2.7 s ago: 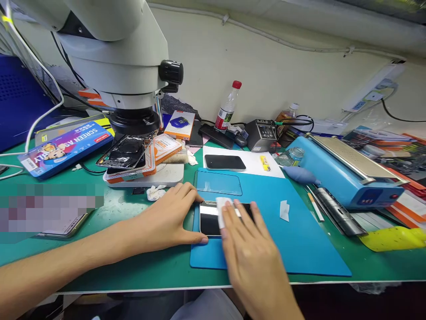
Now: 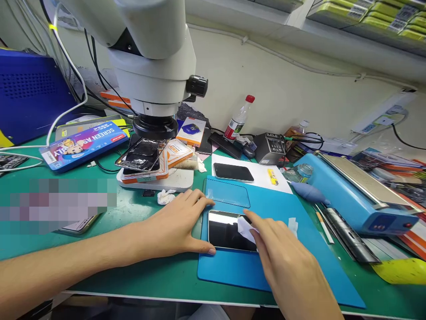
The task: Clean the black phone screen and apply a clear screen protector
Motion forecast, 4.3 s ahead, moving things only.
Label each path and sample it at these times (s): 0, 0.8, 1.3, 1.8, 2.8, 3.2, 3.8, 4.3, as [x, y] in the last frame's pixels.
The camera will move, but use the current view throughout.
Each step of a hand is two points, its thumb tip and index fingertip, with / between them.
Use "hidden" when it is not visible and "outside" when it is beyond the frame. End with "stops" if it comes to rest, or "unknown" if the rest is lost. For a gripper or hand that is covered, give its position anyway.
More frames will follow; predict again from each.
white cleaning wipe: [246, 229] [233, 224] [211, 233] [223, 239] [291, 285] [321, 256] [320, 249] [320, 249]
clear glass screen protector: [227, 193] [227, 193] [227, 193] [227, 193] [227, 193] [227, 193] [229, 193] [253, 210]
left hand: [214, 254]/[215, 206] [214, 253]/[213, 212] [212, 251]/[213, 213] [211, 250]/[212, 215] [216, 252]/[213, 216] [215, 205]/[219, 181] [215, 200]/[222, 176] [228, 193]/[228, 200]
right hand: [257, 231]/[244, 213] [234, 245]/[226, 221] [226, 249]/[218, 224] [235, 263]/[222, 235] [312, 289]/[295, 268] [351, 258]/[326, 236] [355, 272]/[348, 245] [272, 227]/[313, 198]

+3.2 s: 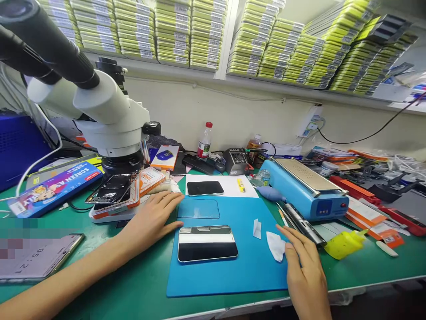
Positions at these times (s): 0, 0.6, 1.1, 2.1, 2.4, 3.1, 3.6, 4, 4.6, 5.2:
clear glass screen protector: [198, 208] [197, 206] [211, 217] [205, 237] [218, 220] [213, 238] [213, 241] stops
left hand: [182, 220]/[185, 197] [182, 215]/[187, 192] [181, 205]/[189, 212] [178, 209]/[184, 242] [175, 205]/[172, 219] [189, 258]/[187, 215] [187, 261]/[183, 225] stops
right hand: [287, 240]/[276, 227] [284, 249]/[280, 229] [224, 227]/[240, 197] [223, 242]/[232, 207] [228, 234]/[236, 206] [225, 234]/[229, 213] [224, 239]/[228, 216] [224, 243]/[227, 218] [225, 247]/[226, 220] [224, 247]/[224, 222]

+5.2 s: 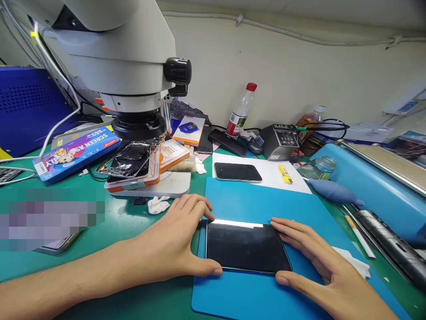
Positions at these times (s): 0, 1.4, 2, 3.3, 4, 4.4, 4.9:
left hand: [219, 272]/[213, 224] [213, 263]/[212, 225] [214, 265]/[212, 225] [221, 281]/[216, 232] [216, 274]/[222, 230] [213, 270]/[223, 231] [216, 273]/[230, 230]

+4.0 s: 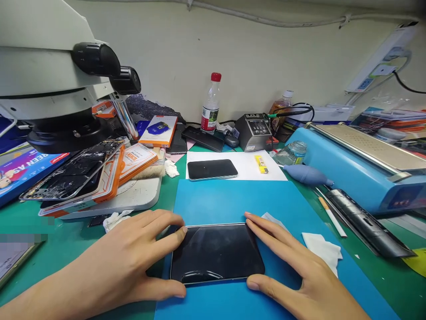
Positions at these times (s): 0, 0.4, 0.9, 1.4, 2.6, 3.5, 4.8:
clear glass screen protector: [216, 253] [217, 252] [217, 250] [215, 253] [214, 254] [214, 252] [203, 259]
left hand: [181, 289]/[189, 236] [180, 284]/[191, 237] [181, 288]/[198, 234] [183, 284]/[197, 233] [182, 284]/[196, 235] [181, 283]/[197, 224] [180, 302]/[197, 227]
right hand: [247, 265]/[245, 218] [246, 264]/[245, 217] [245, 265]/[243, 217] [243, 267]/[242, 216] [245, 265]/[242, 221] [258, 264]/[249, 219] [201, 316]/[191, 252]

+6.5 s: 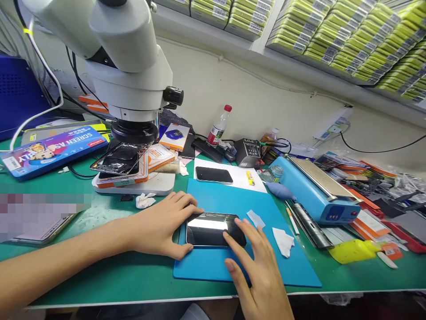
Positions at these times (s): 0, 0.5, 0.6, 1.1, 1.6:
right hand: [230, 255]/[227, 230] [228, 254]/[229, 227] [225, 252]/[226, 223] [261, 239]/[247, 218] [242, 237]/[242, 218]

